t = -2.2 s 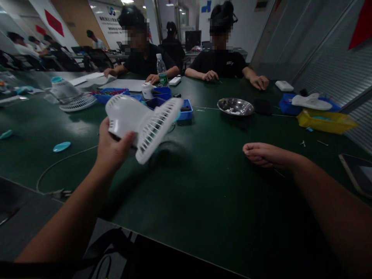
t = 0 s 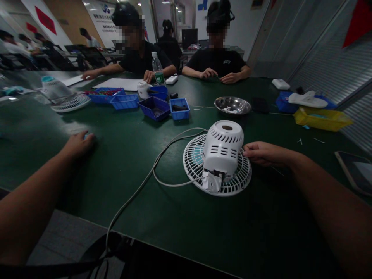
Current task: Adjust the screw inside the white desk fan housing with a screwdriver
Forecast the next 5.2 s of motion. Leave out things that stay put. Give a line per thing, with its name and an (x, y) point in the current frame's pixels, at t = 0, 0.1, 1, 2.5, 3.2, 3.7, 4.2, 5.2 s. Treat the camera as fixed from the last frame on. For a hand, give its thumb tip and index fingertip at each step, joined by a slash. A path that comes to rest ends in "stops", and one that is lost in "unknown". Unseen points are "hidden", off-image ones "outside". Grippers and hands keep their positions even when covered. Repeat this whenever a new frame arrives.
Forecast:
white desk fan: (220, 159) (220, 159) (220, 159) (224, 156) (224, 153) (226, 151) stops
round turquoise knob: hidden (98, 135) hidden (177, 128) stops
screwdriver with clear purple handle: (276, 170) (276, 170) (278, 170) (269, 154) (269, 154) (269, 155) (269, 156) (275, 86)
right hand: (240, 154)/(249, 155) (240, 154)/(249, 155) (242, 155)/(250, 156) (234, 147)/(227, 139) (234, 142)/(231, 144) (234, 141)/(235, 147) (235, 142)/(233, 147) (265, 90)/(265, 75)

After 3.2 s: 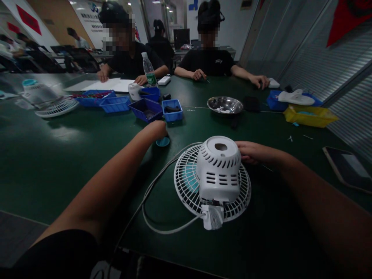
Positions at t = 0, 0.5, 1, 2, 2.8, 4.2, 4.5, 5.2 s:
screwdriver with clear purple handle: (266, 167) (266, 167) (266, 168) (277, 105) (271, 105) (256, 117) (255, 118) (255, 104)
left hand: (166, 134)/(165, 136) (164, 135)/(165, 137) (164, 136)/(163, 138) (226, 149)/(227, 144) (226, 154)/(231, 139) unknown
right hand: (227, 154)/(225, 154) (228, 152)/(229, 158) (229, 153)/(227, 157) (263, 108)/(263, 89) (301, 51)/(306, 60) (255, 78)/(264, 85) (256, 82)/(267, 85) (244, 103)/(242, 72)

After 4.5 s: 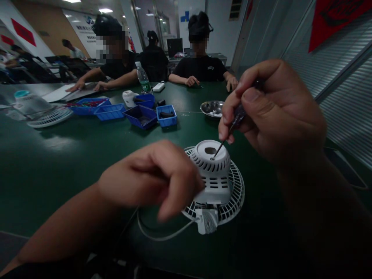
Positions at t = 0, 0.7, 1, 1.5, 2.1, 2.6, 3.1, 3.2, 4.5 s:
screwdriver with clear purple handle: (236, 122) (235, 109) (233, 112) (229, 113) (226, 110) (231, 110) (229, 106) (230, 108) (232, 111)
right hand: (234, 90)/(242, 92) (226, 108)/(219, 82) (237, 110)/(216, 83) (227, 116)/(213, 80) (225, 118)/(209, 78) (215, 123)/(217, 86) (219, 118)/(211, 77) (216, 121)/(212, 83) (221, 117)/(213, 79)

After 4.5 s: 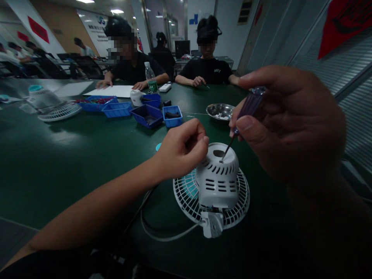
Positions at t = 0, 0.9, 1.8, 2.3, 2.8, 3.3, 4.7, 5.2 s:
left hand: (211, 139)/(202, 145) (230, 176)/(231, 148) (234, 184)/(235, 157) (231, 183)/(232, 154) (234, 185)/(235, 157) (234, 185)/(236, 154) (234, 186)/(233, 158) (232, 187)/(233, 157)
right hand: (233, 121)/(228, 84) (234, 125)/(221, 88) (234, 123)/(229, 80) (241, 120)/(228, 87) (238, 124)/(228, 89) (226, 130)/(223, 101) (237, 118)/(236, 89) (242, 120)/(233, 93)

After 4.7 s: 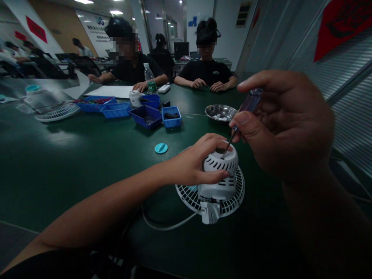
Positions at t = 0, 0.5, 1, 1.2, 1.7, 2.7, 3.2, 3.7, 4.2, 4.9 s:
screwdriver with clear purple handle: (244, 115) (242, 115) (244, 115) (244, 116) (245, 114) (245, 113) (246, 113) (253, 118) (252, 115) (249, 115)
right hand: (233, 116)/(231, 88) (237, 117)/(229, 92) (241, 118)/(230, 93) (235, 118)/(230, 96) (229, 118)/(230, 91) (229, 121)/(232, 96) (233, 114)/(236, 95) (247, 112)/(241, 109) (239, 108)/(240, 101) (239, 114)/(232, 97)

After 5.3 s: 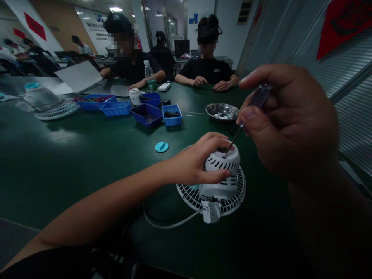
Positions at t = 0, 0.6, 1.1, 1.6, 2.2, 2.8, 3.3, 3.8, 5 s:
screwdriver with clear purple handle: (251, 111) (250, 111) (245, 112) (243, 111) (249, 113) (237, 114) (248, 116) (248, 116) (243, 114)
right hand: (240, 112)/(233, 91) (246, 113)/(233, 91) (238, 111)/(227, 84) (232, 113)/(222, 80) (228, 118)/(236, 99) (224, 125)/(218, 80) (230, 120)/(231, 100) (242, 111)/(240, 100) (241, 115)/(233, 92)

